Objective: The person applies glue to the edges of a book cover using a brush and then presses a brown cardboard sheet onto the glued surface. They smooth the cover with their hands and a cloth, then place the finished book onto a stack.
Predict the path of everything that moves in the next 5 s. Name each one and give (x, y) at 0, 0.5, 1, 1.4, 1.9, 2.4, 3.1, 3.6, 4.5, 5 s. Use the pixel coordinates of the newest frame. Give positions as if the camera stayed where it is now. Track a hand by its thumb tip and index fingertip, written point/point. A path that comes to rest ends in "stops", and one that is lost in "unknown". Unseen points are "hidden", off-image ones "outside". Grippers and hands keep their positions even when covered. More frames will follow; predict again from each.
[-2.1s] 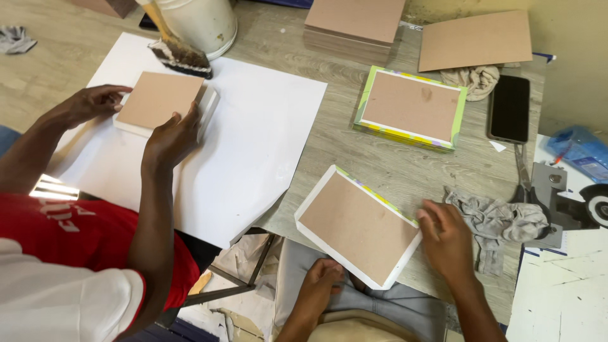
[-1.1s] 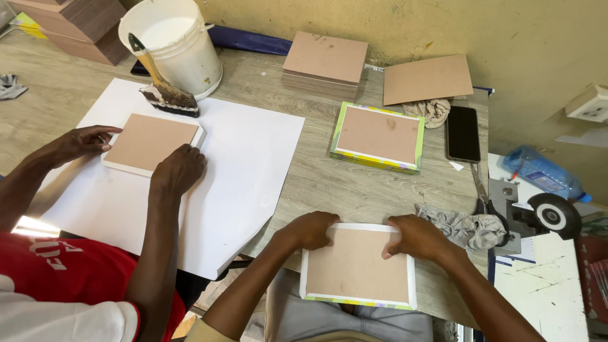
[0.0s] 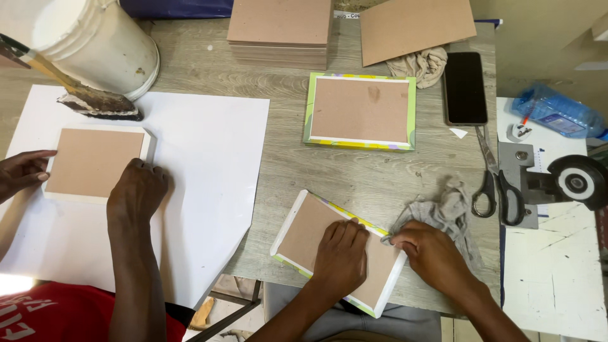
green book cover with brown cardboard backing: (340, 253) (341, 254) (344, 250) (342, 249) (340, 251) (341, 250) (342, 248) (348, 254) (397, 320) (408, 316)
grey cloth rag: (441, 219) (471, 212) (440, 208) (405, 179) (367, 172) (384, 181) (483, 210) (479, 230) stops
left hand: (358, 245)/(364, 235) (365, 247)/(365, 218) (366, 240)/(352, 212) (356, 234)/(338, 211) (330, 226)/(330, 226) (333, 227)/(335, 223) (330, 228)/(330, 222) (315, 217)/(296, 199) (333, 267)/(336, 280) (356, 276)/(353, 284)
right hand: (400, 243)/(389, 243) (423, 241)/(423, 256) (386, 231)/(382, 238) (358, 203)/(352, 214) (314, 184)/(312, 193) (316, 196)/(317, 197) (437, 210)/(437, 191) (325, 192)/(323, 190) (350, 266)/(345, 264) (363, 276)/(359, 274)

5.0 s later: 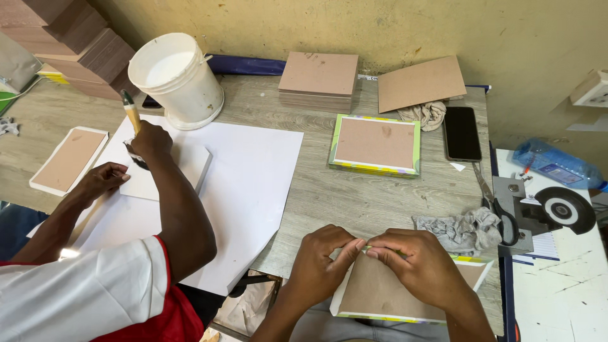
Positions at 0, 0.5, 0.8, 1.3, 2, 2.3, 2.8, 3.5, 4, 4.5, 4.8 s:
green book cover with brown cardboard backing: (404, 288) (391, 288) (387, 268) (361, 268) (324, 293) (349, 269) (352, 252) (361, 257) (354, 263) (325, 261) (321, 259)
grey cloth rag: (462, 231) (462, 231) (462, 231) (462, 231) (462, 231) (462, 231) (462, 231) (462, 231) (462, 231) (428, 220) (412, 237)
left hand: (363, 242)/(361, 253) (365, 240)/(370, 251) (331, 282)/(353, 262) (364, 250)/(371, 246) (358, 243)/(363, 251) (335, 224)/(328, 236) (323, 199)/(306, 216) (357, 221)/(341, 196) (357, 227)/(362, 203) (345, 242)/(361, 239) (337, 246)/(352, 239)
right hand: (368, 251)/(366, 253) (363, 247)/(368, 255) (411, 222)/(406, 221) (358, 257)/(352, 236) (371, 259)/(357, 241) (393, 235)/(382, 216) (398, 216)/(395, 235) (371, 228)/(379, 206) (361, 236)/(372, 215) (370, 214)/(365, 204) (376, 266)/(371, 261)

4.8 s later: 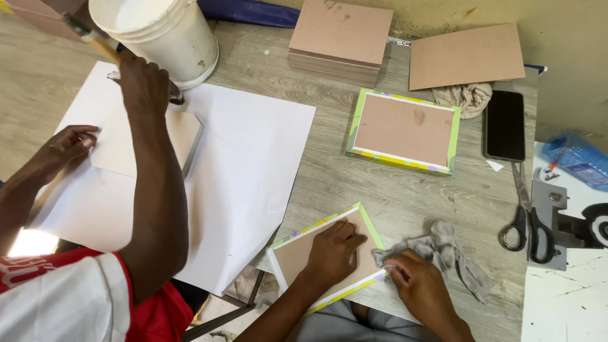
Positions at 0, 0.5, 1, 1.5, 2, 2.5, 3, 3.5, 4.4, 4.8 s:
green book cover with brown cardboard backing: (328, 258) (323, 254) (331, 260) (333, 263) (350, 260) outside outside outside (393, 325) outside
grey cloth rag: (442, 252) (430, 234) (513, 270) (502, 266) stops
left hand: (347, 245)/(365, 239) (350, 237)/(361, 240) (279, 274)/(279, 256) (293, 289)/(293, 271) (302, 285)/(304, 268) (389, 303)/(390, 302) (396, 306)/(398, 313) (404, 290)/(399, 297) (366, 295)/(348, 318) (407, 328)/(408, 316)
right hand: (389, 270)/(383, 264) (379, 248)/(380, 252) (449, 257)/(453, 239) (389, 257)/(413, 281) (411, 288)/(421, 258) (394, 289)/(387, 294) (402, 303)/(398, 310) (403, 294)/(400, 305) (455, 296)/(443, 272) (412, 325)/(418, 329)

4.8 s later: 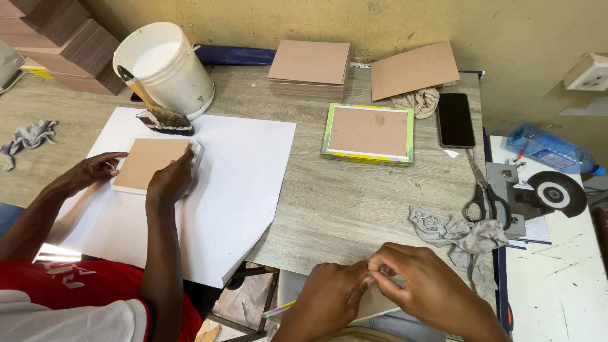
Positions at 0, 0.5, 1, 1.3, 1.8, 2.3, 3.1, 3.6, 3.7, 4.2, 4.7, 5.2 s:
green book cover with brown cardboard backing: (366, 302) (353, 316) (351, 321) (346, 287) (370, 299) (360, 239) (337, 257) (331, 267) stops
grey cloth rag: (463, 237) (463, 237) (463, 237) (463, 237) (463, 237) (463, 237) (463, 237) (407, 213) (417, 219) (397, 207) (403, 207) (450, 229)
left hand: (371, 280)/(373, 273) (361, 271)/(351, 288) (362, 279)/(342, 293) (320, 235)/(310, 253) (340, 255)/(347, 269) (348, 203)/(343, 187) (352, 232)/(366, 213) (335, 240)/(351, 236) (334, 243)/(349, 237) (332, 247)/(348, 241) (344, 241)/(350, 240) (274, 278)/(273, 269)
right hand: (374, 276)/(378, 278) (371, 279)/(361, 272) (371, 282)/(363, 277) (414, 239)/(393, 246) (403, 260)/(394, 256) (389, 199)/(384, 193) (373, 254)/(374, 238) (346, 221)/(342, 218) (372, 241)/(364, 240) (353, 217)/(350, 222) (351, 221)/(351, 223) (419, 228)/(412, 220)

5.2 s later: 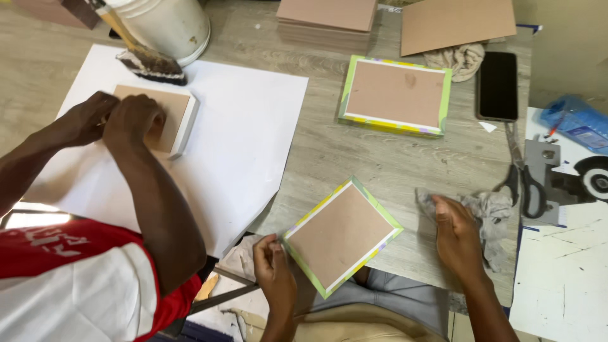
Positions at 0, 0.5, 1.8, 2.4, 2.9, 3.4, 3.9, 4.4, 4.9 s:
green book cover with brown cardboard backing: (341, 237) (346, 219) (368, 268) (426, 72) (411, 80) stops
book cover with brown cardboard and white flaps: (155, 120) (155, 120) (155, 120) (155, 120) (155, 120) (289, 93) (338, 195) (370, 247) (358, 201)
grey cloth rag: (483, 215) (474, 206) stops
left hand: (275, 248)/(274, 237) (307, 260)/(316, 259) (311, 237)/(306, 264) (246, 170)/(257, 158) (225, 147)/(241, 148) (281, 116)/(279, 112) (334, 249)/(327, 223) (331, 210)/(342, 183) (329, 167)/(337, 153)
right hand: (442, 207)/(432, 195) (398, 217)/(410, 251) (424, 269)/(411, 264) (458, 122)/(459, 112) (452, 231)/(439, 226) (446, 231)/(435, 227) (377, 212)/(368, 199) (397, 238)/(395, 234) (393, 189)/(404, 169)

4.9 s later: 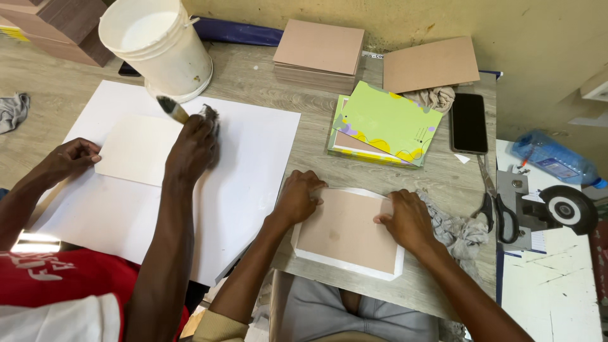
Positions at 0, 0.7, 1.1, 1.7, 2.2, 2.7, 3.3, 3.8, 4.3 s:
book cover with brown cardboard and white flaps: (349, 232) (346, 242) (344, 242) (344, 245) (337, 238) (339, 243) (341, 244) (328, 249) (346, 281)
grey cloth rag: (458, 231) (464, 220) (420, 211) (472, 228) (402, 207) (429, 217) (457, 226) stops
left hand: (320, 200)/(327, 187) (347, 226)/(361, 215) (351, 225)/(355, 223) (348, 229)/(349, 205) (338, 225)/(335, 214) (330, 226)/(328, 200) (301, 239)/(311, 238) (298, 281)/(298, 286) (327, 249)/(335, 235)
right hand: (380, 220)/(389, 201) (404, 230)/(421, 207) (397, 242)/(394, 247) (457, 248)/(445, 246) (352, 206)/(348, 209) (404, 236)/(397, 238) (390, 222)/(389, 215) (385, 235)/(378, 239) (360, 258)/(348, 215)

